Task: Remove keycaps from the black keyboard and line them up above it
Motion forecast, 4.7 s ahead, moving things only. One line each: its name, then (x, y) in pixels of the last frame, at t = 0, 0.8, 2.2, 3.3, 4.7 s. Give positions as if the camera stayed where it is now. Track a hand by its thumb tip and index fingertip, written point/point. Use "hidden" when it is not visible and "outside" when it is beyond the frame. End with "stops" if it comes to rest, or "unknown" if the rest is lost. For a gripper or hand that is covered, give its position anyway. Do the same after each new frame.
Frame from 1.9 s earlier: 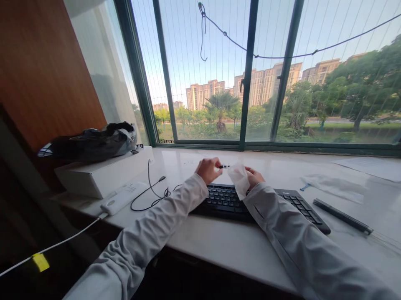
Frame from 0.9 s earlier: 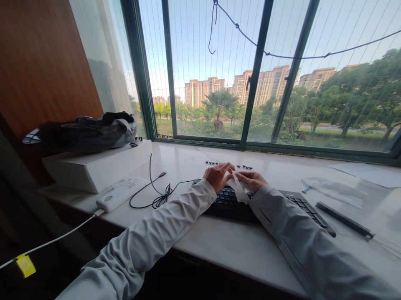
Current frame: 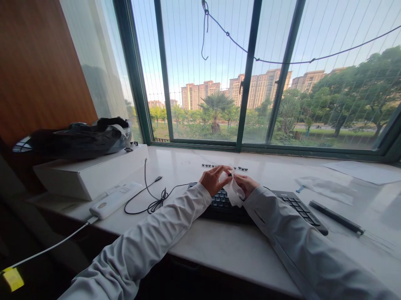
white cleaning wipe: (234, 190) (237, 188) (235, 182) stops
small black keycap: (229, 172) (227, 171) (204, 178) (200, 185) (200, 185)
left hand: (232, 178)/(232, 171) (231, 176)/(226, 171) (204, 180)/(205, 176) (200, 188)/(200, 185) (198, 187)/(201, 184)
right hand: (232, 174)/(228, 178) (231, 174)/(231, 178) (235, 171)/(235, 172) (233, 172)/(232, 173) (231, 173)/(231, 175)

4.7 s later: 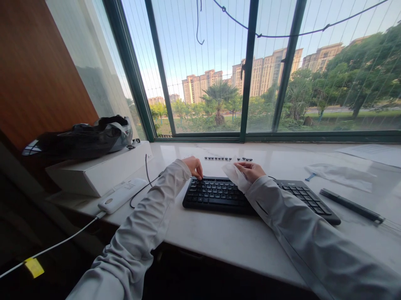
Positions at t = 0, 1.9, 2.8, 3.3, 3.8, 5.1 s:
small black keycap: hidden (208, 144) hidden hidden hidden (234, 164)
left hand: (200, 180)/(203, 177) (209, 147)/(209, 146) (234, 170)/(233, 166) (236, 172)/(234, 166) (236, 165)/(232, 160) (237, 167)/(234, 164)

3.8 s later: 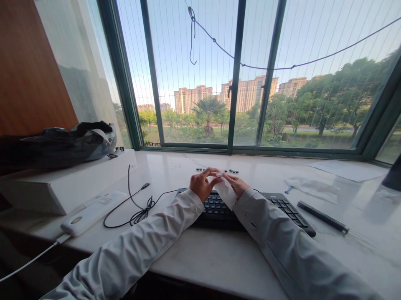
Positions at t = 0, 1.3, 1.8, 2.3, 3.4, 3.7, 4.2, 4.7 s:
small black keycap: hidden (222, 176) (219, 178) (221, 177) (206, 179) (195, 187) (191, 192) (191, 192)
left hand: (223, 178)/(219, 172) (223, 179)/(221, 176) (221, 181)/(219, 175) (221, 180)/(222, 174) (210, 183)/(207, 179) (196, 189)/(195, 186) (192, 193)/(192, 189) (193, 194)/(192, 190)

